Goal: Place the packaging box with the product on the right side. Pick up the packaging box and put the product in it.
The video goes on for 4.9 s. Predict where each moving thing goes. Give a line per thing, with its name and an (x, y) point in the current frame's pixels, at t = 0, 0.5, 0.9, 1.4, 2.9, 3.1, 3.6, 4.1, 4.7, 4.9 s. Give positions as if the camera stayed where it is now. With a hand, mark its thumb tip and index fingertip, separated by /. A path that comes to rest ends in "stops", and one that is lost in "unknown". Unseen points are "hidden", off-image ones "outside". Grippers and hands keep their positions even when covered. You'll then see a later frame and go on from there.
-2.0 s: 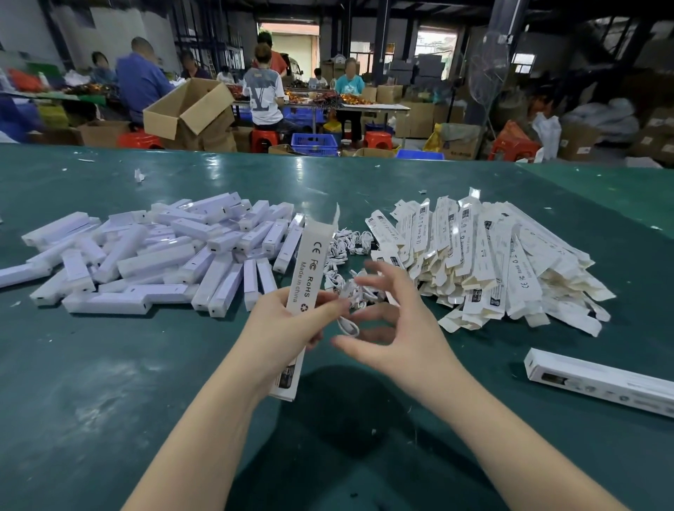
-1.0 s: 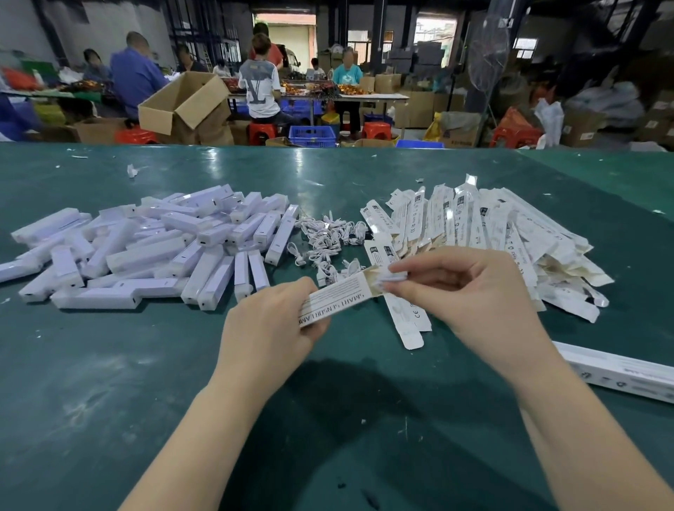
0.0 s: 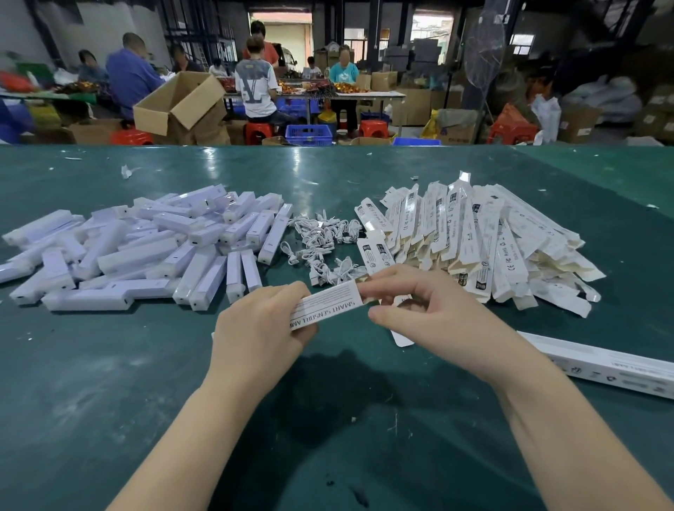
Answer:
white printed packaging box: (305, 312) (304, 307) (307, 308) (302, 305) (342, 308) (387, 291) (597, 392) (602, 357) stops
white printed packaging box: (380, 266) (380, 266) (380, 266) (380, 266) (380, 266) (380, 266) (380, 266) (380, 266) (363, 253) (382, 255)
left hand: (305, 321)/(300, 315) (304, 317)/(293, 318) (307, 317)/(294, 320) (310, 314)/(286, 317) (360, 330)/(333, 312) (371, 319)/(356, 295) (392, 341)/(400, 307) (362, 329)/(371, 329) (285, 299)/(268, 279) (274, 291)/(266, 307)
right hand: (365, 308)/(342, 299) (365, 288)/(352, 277) (358, 281)/(353, 276) (355, 271)/(345, 248) (350, 275)/(353, 246) (419, 248)/(417, 247) (582, 391)/(545, 326) (587, 343)/(515, 293) (381, 298)/(362, 262) (410, 289)/(400, 248)

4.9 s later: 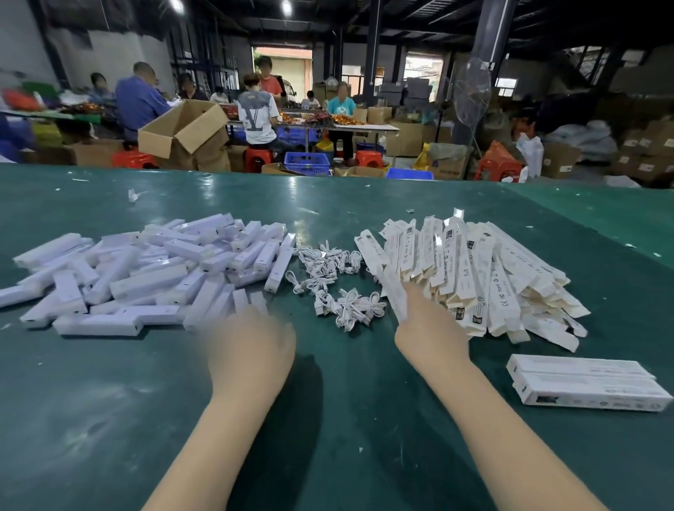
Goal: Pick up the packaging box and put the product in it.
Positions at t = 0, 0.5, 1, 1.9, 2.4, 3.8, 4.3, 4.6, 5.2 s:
white printed packaging box: (396, 295) (338, 337) (332, 336) (291, 329) (284, 326) (278, 326) (285, 327) (289, 327) (314, 330)
left hand: (284, 321)/(275, 336) (336, 310)/(350, 310) (333, 306)/(341, 305) (272, 291)/(271, 292) (263, 279)/(264, 292) (266, 278)/(291, 303) (278, 279)/(301, 299) (279, 279)/(308, 306) (312, 289)/(336, 300)
right hand: (412, 322)/(403, 281) (330, 352)/(316, 338) (326, 353)/(316, 352) (330, 347)/(335, 318) (334, 336)/(329, 314) (304, 364)/(314, 370) (311, 352)/(315, 327) (306, 356)/(310, 305) (289, 404)/(329, 272)

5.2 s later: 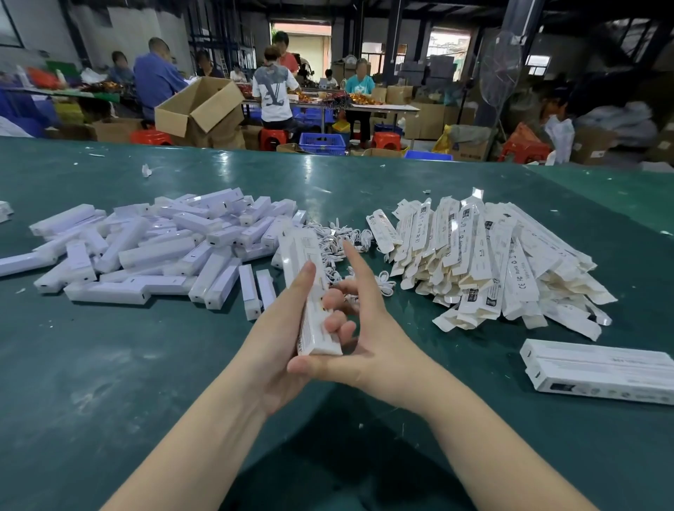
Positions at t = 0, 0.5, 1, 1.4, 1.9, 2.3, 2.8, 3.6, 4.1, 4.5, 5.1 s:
white printed packaging box: (310, 295) (252, 257) (289, 279) (291, 276) (333, 291) (327, 289) (324, 299) (335, 305) (291, 264) (295, 265) (307, 274)
white bar lamp: (266, 288) (304, 291) (338, 295) (362, 297) (478, 236) (454, 238) (438, 253) hidden hidden hidden hidden
left hand: (315, 259)/(340, 273) (277, 279)/(273, 280) (286, 308)/(265, 306) (334, 309)/(327, 308) (346, 312)/(324, 291) (341, 306)/(333, 281) (338, 309)/(325, 297) (345, 319)/(323, 327) (298, 283)/(286, 299) (298, 281)/(287, 295) (334, 298)/(329, 289)
right hand: (287, 375)/(334, 243) (305, 331)/(342, 237) (347, 292)/(356, 263) (364, 273)/(367, 259) (498, 217)/(509, 211) (468, 216)/(488, 219) (451, 230)/(469, 227) (386, 260)/(381, 235) (387, 295)/(369, 274) (350, 286)/(357, 270) (356, 290)/(345, 291)

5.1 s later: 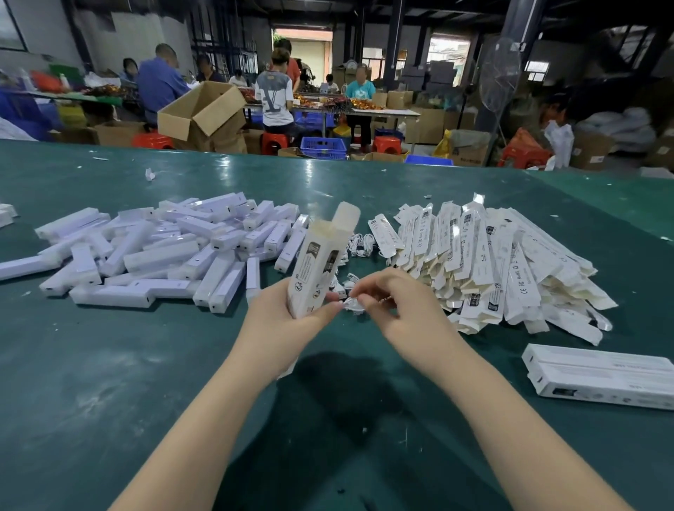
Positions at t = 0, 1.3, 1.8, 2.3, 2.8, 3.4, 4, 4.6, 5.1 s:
white printed packaging box: (311, 279) (326, 306) (333, 317) (333, 318) (338, 317) (340, 316) (334, 307) (332, 303) (344, 309)
coiled white cable: (353, 298) (411, 257) (398, 293) (386, 296) hidden hidden hidden hidden hidden
left hand: (338, 303)/(333, 294) (329, 311)/(307, 319) (326, 322)/(316, 320) (334, 324)/(323, 319) (335, 322)/(321, 322) (338, 324)/(326, 328) (336, 317)/(331, 299) (352, 308)/(356, 281) (382, 316)/(348, 274)
right hand: (359, 295)/(349, 296) (420, 266)/(420, 244) (389, 305)/(397, 287) (391, 296)/(390, 293) (389, 297)/(383, 294) (399, 300)/(389, 275) (375, 310)/(359, 274) (378, 295)/(386, 255) (387, 275)/(377, 239)

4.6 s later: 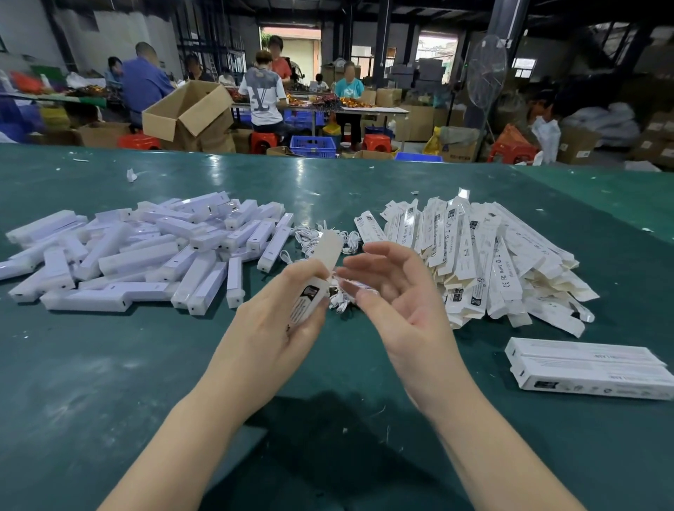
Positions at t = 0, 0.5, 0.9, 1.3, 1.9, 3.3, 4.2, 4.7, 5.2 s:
white printed packaging box: (306, 302) (316, 309) (321, 322) (319, 317) (320, 322) (313, 321) (305, 321) (296, 320) (339, 302)
left hand: (328, 307)/(330, 279) (357, 314)/(321, 272) (354, 320)/(357, 283) (352, 317)/(326, 277) (348, 324)/(333, 303) (344, 324)/(327, 298) (338, 327)/(319, 297) (332, 323)/(319, 297) (348, 329)/(319, 326)
right hand: (355, 292)/(361, 252) (361, 272)/(350, 235) (363, 275)/(353, 264) (344, 289)/(333, 278) (343, 293)/(332, 276) (335, 294)/(326, 277) (329, 307)/(319, 285) (315, 312)/(312, 281) (398, 258)/(396, 240)

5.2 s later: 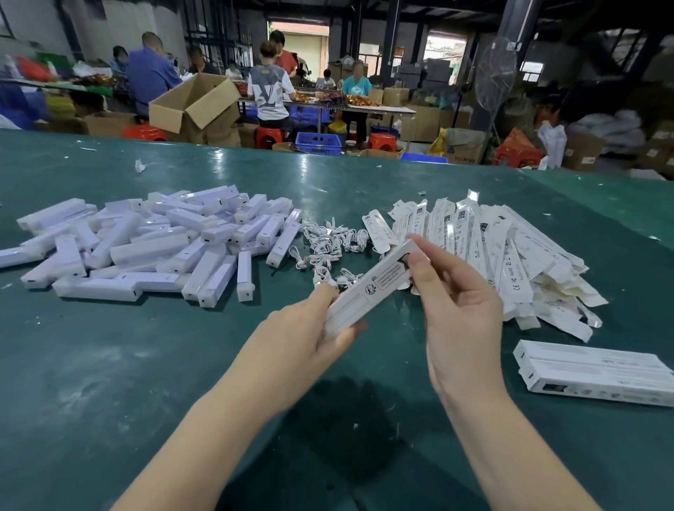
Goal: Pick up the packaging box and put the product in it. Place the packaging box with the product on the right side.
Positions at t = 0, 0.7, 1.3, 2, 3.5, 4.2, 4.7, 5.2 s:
white printed packaging box: (360, 296) (512, 333) (647, 419) (628, 405) stops
white bar lamp: (244, 276) (244, 276) (244, 276) (243, 266) (302, 334) stops
white printed packaging box: hidden hidden hidden hidden (339, 258) (296, 270) (274, 284) (274, 288)
left hand: (362, 325)/(332, 320) (361, 314)/(357, 295) (362, 317)/(360, 307) (275, 303)/(258, 279) (354, 286)/(345, 262) (309, 256)/(316, 253) (269, 236)/(283, 258) (272, 240)/(300, 265)
right hand: (416, 255)/(414, 237) (479, 345)/(461, 316) (523, 388)/(550, 386) (354, 319)/(364, 310) (401, 279)/(389, 265) (351, 288)/(322, 314) (324, 308)/(324, 308) (323, 328)/(333, 343)

